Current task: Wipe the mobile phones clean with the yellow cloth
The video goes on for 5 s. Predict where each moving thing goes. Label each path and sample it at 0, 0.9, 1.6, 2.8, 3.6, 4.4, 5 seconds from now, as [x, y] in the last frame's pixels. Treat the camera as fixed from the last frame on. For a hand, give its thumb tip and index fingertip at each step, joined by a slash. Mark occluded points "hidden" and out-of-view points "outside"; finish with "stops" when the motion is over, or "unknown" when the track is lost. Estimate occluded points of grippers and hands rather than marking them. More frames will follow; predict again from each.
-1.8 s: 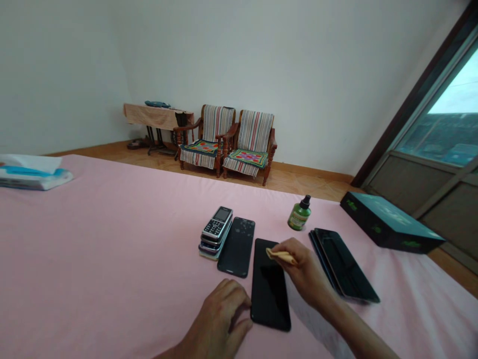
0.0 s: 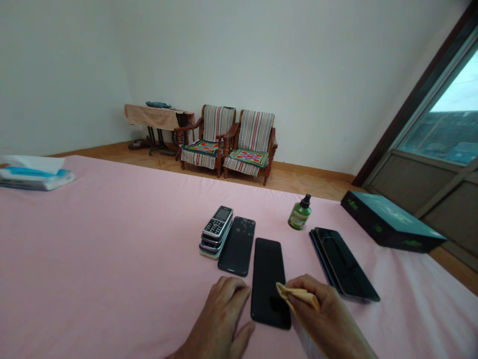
dark blue smartphone: [270, 281] [267, 275] [264, 274] [271, 279] [270, 273] [260, 266] [259, 265]
yellow cloth: [297, 295] [300, 308] [290, 311] [294, 261] [279, 293] [257, 269] [305, 255]
left hand: [244, 326]/[258, 301] [253, 303]/[261, 283] [252, 290]/[249, 278] [247, 314]/[265, 304] [244, 311]/[253, 288] [231, 274]/[232, 257] [228, 267]/[235, 259]
right hand: [281, 296]/[282, 302] [289, 293]/[282, 294] [273, 298]/[271, 304] [293, 259]/[281, 251] [271, 286]/[263, 283] [262, 273]/[244, 257] [297, 243]/[296, 240]

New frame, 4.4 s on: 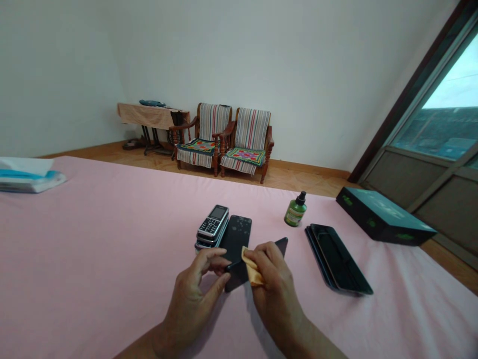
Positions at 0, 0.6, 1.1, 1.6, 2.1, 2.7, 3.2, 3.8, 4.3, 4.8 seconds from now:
dark blue smartphone: [255, 264] [255, 263] [253, 262] [250, 261] [250, 264] [249, 262] [249, 262] [254, 256] [251, 245] [252, 243]
yellow cloth: [252, 267] [300, 252] [289, 253] [288, 262] [291, 245] [289, 262] [295, 259] [292, 265] [275, 285] [267, 303]
left hand: [226, 273]/[227, 255] [223, 265]/[230, 258] [224, 263]/[228, 255] [220, 262]/[225, 253] [219, 265]/[225, 257] [218, 267]/[221, 255] [224, 263]/[221, 254] [230, 270]/[227, 262] [229, 273]/[226, 264] [227, 268]/[224, 257]
right hand: [257, 271]/[239, 255] [292, 240]/[291, 237] [286, 238]/[281, 234] [288, 263]/[283, 271] [282, 239]/[278, 237] [289, 264]/[287, 276] [287, 249]/[284, 251] [285, 244]/[282, 247] [268, 261]/[259, 269] [259, 273]/[252, 284]

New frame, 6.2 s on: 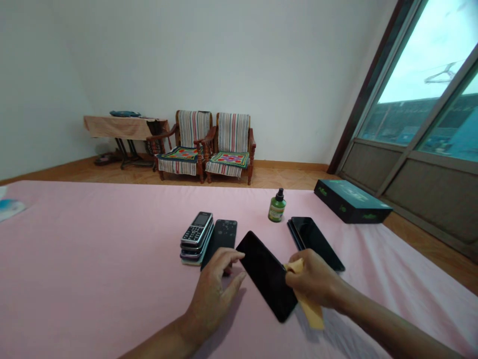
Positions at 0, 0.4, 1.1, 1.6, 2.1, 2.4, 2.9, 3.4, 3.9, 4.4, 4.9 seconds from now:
dark blue smartphone: [267, 274] [261, 284] [256, 279] [260, 278] [257, 279] [256, 278] [255, 279] [265, 289] [269, 297] [272, 292] [291, 278]
yellow cloth: [306, 294] [299, 288] [291, 255] [245, 290] [302, 277] [297, 278] [297, 288] [309, 295] [308, 302] [293, 290] [303, 266]
left hand: [241, 271]/[248, 256] [227, 265]/[237, 261] [223, 280]/[232, 274] [225, 288]/[233, 283] [222, 285]/[231, 281] [221, 284]/[229, 280] [220, 289]/[229, 282] [218, 290]/[230, 290] [217, 288]/[232, 283] [231, 273]/[246, 270] [258, 238]/[266, 241]
right hand: [292, 279]/[293, 282] [305, 291]/[298, 299] [281, 250]/[274, 254] [252, 288]/[234, 278] [296, 262]/[288, 260] [292, 260]/[285, 260] [291, 269]/[286, 275] [291, 281]/[289, 291] [288, 293]/[287, 302] [276, 271]/[273, 279] [291, 258]/[286, 262]

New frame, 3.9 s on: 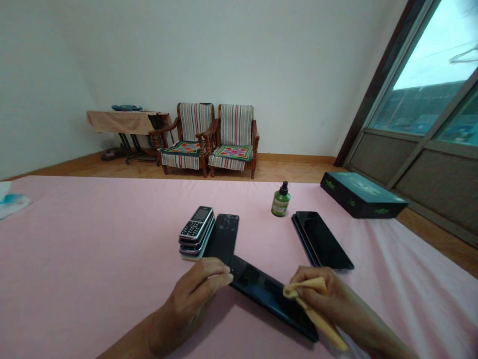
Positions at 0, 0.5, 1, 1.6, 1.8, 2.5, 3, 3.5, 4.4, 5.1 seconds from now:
dark blue smartphone: [270, 296] [274, 291] [294, 276] [294, 278] [297, 279] [294, 285] [282, 291] [284, 294] [271, 301] [271, 300]
yellow cloth: [312, 303] [296, 289] [308, 264] [305, 272] [305, 271] [304, 274] [297, 278] [297, 280] [285, 290] [284, 292]
left hand: [216, 286]/[231, 281] [230, 271]/[246, 268] [259, 234]/[268, 237] [270, 245]/[276, 233] [282, 262]/[279, 229] [312, 326]/[270, 226] [282, 354]/[254, 236] outside/[260, 239] outside/[252, 245] outside/[275, 308]
right hand: [291, 293]/[290, 301] [279, 269]/[275, 276] [295, 255]/[289, 259] [289, 257]/[283, 257] [291, 256]/[283, 257] [290, 256]/[286, 263] [284, 260]/[280, 268] [286, 261]/[278, 263] [276, 268]/[265, 268] [275, 270]/[266, 271]

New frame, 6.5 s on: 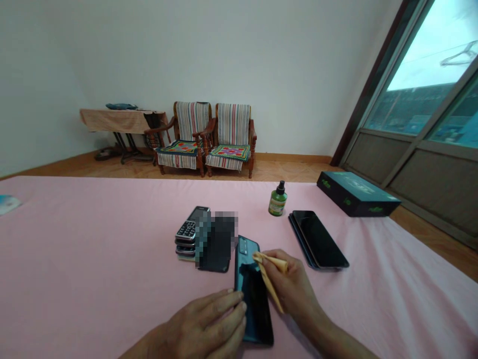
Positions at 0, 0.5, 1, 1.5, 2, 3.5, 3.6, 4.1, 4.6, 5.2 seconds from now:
dark blue smartphone: [252, 289] [252, 286] [249, 283] [252, 283] [251, 286] [251, 277] [251, 277] [249, 275] [250, 272] [248, 271]
yellow cloth: [270, 273] [257, 247] [253, 285] [243, 239] [248, 274] [256, 243] [260, 251] [275, 307] [255, 236] [255, 316]
left hand: [231, 351]/[248, 334] [229, 343]/[247, 325] [229, 342]/[246, 324] [231, 337]/[245, 324] [229, 341]/[246, 326] [229, 328]/[241, 315] [229, 327]/[241, 315] [236, 330]/[243, 326] [227, 322]/[239, 308] [232, 322]/[243, 307]
right hand: [259, 256]/[255, 261] [252, 245]/[248, 246] [251, 282]/[243, 286] [240, 237]/[234, 237] [247, 275]/[233, 275] [251, 242]/[248, 247] [253, 250]/[251, 257] [262, 300]/[257, 305] [252, 234]/[249, 239] [255, 313]/[239, 303]

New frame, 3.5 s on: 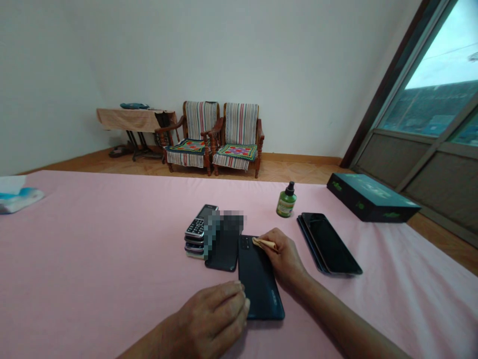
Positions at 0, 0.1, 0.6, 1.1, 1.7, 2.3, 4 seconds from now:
yellow cloth: [264, 243] [268, 252] [284, 309] [263, 237] [263, 317] [257, 320] hidden
left hand: [238, 328]/[249, 315] [238, 327]/[249, 315] [246, 330]/[251, 326] [236, 321]/[248, 308] [241, 322]/[251, 308] [239, 319]/[253, 303] [240, 299]/[250, 292]
right hand: [259, 242]/[256, 247] [262, 250]/[259, 257] [270, 301]/[265, 306] [260, 235]/[257, 239] [263, 315]/[247, 303] [266, 305]/[252, 310] unknown

